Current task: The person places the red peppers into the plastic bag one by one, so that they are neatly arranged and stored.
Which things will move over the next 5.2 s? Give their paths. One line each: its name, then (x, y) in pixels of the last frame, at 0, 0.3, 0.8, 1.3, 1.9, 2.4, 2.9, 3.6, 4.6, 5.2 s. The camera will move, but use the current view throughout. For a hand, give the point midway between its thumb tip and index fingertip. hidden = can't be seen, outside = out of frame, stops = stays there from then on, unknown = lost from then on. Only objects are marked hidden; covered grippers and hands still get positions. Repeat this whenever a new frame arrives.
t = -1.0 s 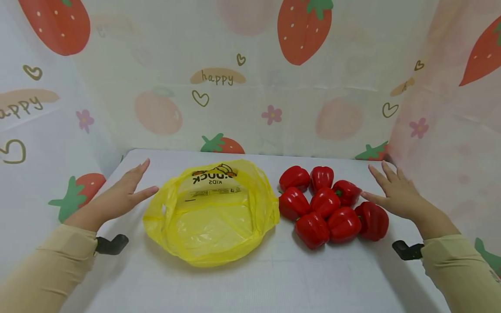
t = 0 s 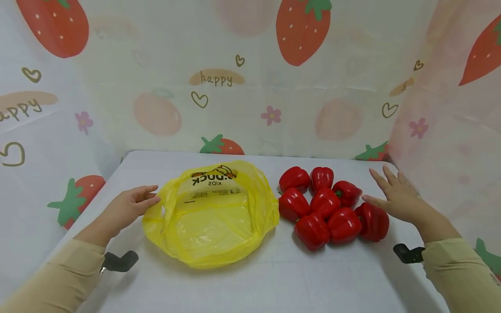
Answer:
left hand: (164, 190) (167, 195) (168, 199) (169, 199) (170, 199) stops

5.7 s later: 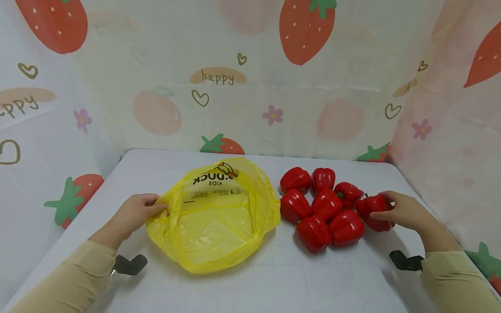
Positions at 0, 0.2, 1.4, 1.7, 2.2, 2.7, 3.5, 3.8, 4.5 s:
red bell pepper: (377, 212) (377, 207) (356, 170) (343, 165) (306, 163) (268, 164) (218, 171) (209, 176) (198, 180)
right hand: (361, 203) (362, 198) (350, 164) (337, 160) (302, 158) (267, 160) (221, 166) (213, 170) (202, 174)

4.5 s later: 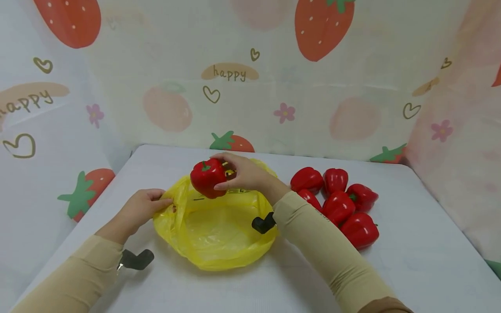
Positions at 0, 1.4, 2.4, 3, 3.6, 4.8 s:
red bell pepper: (208, 178) (200, 195) (201, 191) stops
right hand: (212, 172) (205, 189) (206, 187) (204, 185) (212, 184) (254, 164)

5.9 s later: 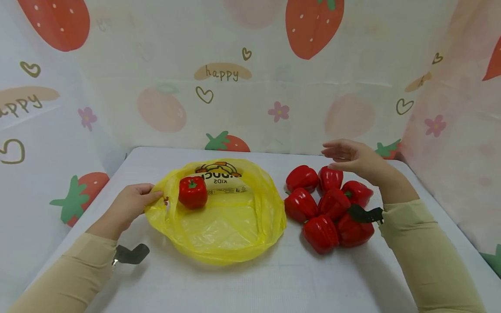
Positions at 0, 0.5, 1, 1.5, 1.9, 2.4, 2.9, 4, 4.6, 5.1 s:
red bell pepper: (357, 194) (357, 194) (357, 194) (357, 194) (359, 196) (362, 199) (365, 201) (356, 174) (328, 160) (302, 157)
right hand: (317, 157) (339, 164) (347, 178) (344, 185) (345, 187) (348, 192) (350, 193) (349, 168) (324, 156) (299, 152)

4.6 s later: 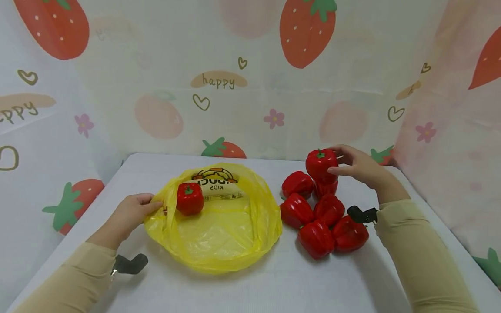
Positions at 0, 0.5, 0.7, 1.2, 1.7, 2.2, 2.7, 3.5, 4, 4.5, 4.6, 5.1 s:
red bell pepper: (322, 165) (296, 162) (288, 162) (259, 163) (232, 173) (215, 184) (215, 192) (213, 197) stops
right hand: (318, 161) (295, 158) (286, 157) (260, 158) (234, 168) (217, 178) (218, 185) (217, 189) (214, 189) (216, 189) (217, 188) (224, 184)

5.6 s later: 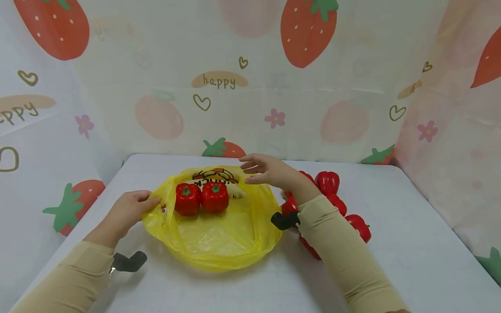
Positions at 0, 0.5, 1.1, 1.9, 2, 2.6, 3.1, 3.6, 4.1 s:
right hand: (239, 170) (261, 163) (290, 161) (324, 171) (327, 173) (347, 200) (349, 219) (349, 226) (346, 226)

